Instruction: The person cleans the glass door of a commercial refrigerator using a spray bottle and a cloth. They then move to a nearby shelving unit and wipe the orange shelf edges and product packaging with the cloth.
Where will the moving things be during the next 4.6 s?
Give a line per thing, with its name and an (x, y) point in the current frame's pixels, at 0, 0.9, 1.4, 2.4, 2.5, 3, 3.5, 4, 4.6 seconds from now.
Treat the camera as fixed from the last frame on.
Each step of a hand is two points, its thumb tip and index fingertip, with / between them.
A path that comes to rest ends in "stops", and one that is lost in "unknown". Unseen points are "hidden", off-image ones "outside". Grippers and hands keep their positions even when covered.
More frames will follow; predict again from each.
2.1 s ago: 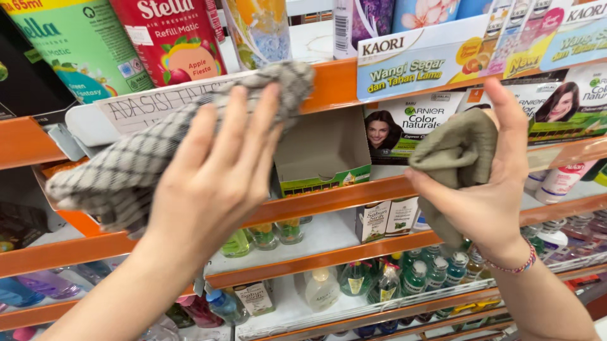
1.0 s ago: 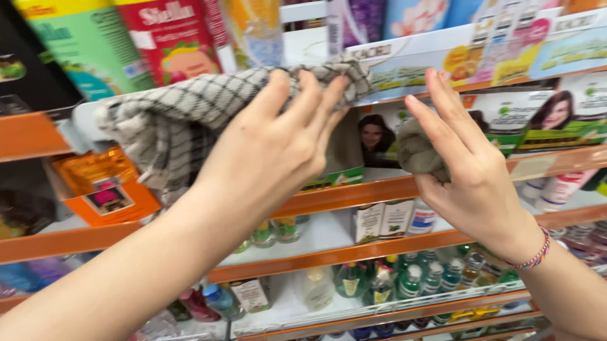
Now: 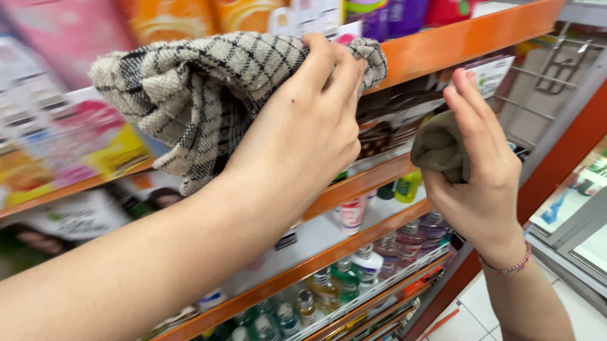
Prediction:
grey checkered cloth: (213, 90) (460, 9) (381, 11) (407, 165) (415, 165) (368, 191) (370, 199) (408, 179) (293, 225)
olive green cloth: (440, 148) (540, 109) (541, 132) (506, 160) (510, 160) (463, 160) (463, 173) (447, 186) (424, 206)
left hand: (307, 134)/(306, 92) (495, 71)/(508, 43) (462, 79)/(461, 69) (445, 191)/(456, 151) (454, 190)/(465, 152) (415, 201)/(434, 158) (429, 184)/(430, 152) (464, 163)/(456, 139) (337, 227)/(341, 189)
right hand: (436, 153)/(447, 89) (519, 115)/(573, 45) (524, 140)/(573, 77) (489, 163)/(545, 122) (494, 163)/(538, 124) (466, 170)/(460, 130) (458, 170)/(467, 154) (466, 158)/(492, 140) (416, 195)/(432, 176)

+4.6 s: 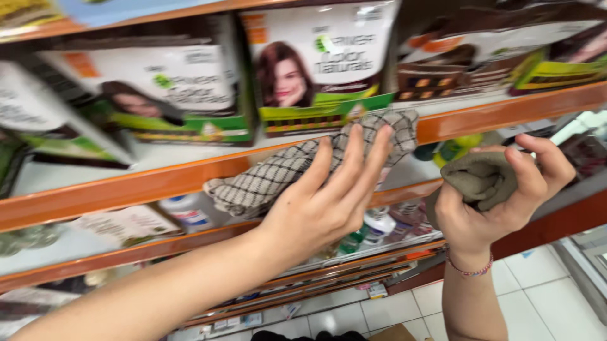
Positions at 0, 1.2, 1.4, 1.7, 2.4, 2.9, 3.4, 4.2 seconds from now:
grey checkered cloth: (299, 166) (135, 215) (102, 225) (115, 214) outside outside outside outside
olive green cloth: (477, 182) (286, 210) (286, 201) (281, 199) (45, 273) (9, 271) (11, 254) (44, 259)
left hand: (354, 181)/(374, 134) (210, 208)/(207, 170) (183, 209)/(175, 181) (93, 224)/(82, 198) outside outside outside outside
right hand: (469, 164)/(508, 146) (290, 197)/(274, 172) (292, 193)/(275, 175) (289, 202)/(266, 176) (91, 270)/(8, 246) (51, 273)/outside (54, 250)/outside (73, 251)/(11, 235)

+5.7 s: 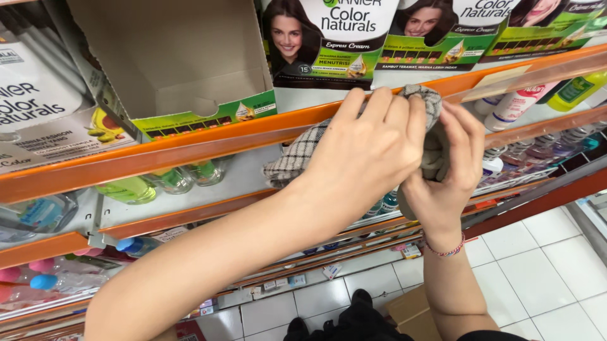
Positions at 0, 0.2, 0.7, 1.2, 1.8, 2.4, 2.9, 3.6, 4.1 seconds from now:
grey checkered cloth: (311, 150) (299, 149) (208, 166) (178, 222) (172, 267) (539, 323) outside outside hidden
olive green cloth: (432, 156) (431, 149) (420, 166) (375, 208) (319, 251) hidden hidden outside outside
left hand: (392, 140)/(402, 101) (377, 138)/(385, 105) (192, 173)/(196, 145) (245, 228)/(252, 202) (208, 295)/(215, 296) outside/(527, 295) outside outside unknown
right hand: (415, 151)/(437, 113) (422, 152)/(441, 110) (412, 166)/(430, 128) (372, 201)/(376, 174) (311, 253)/(322, 209) outside/(559, 334) outside outside outside

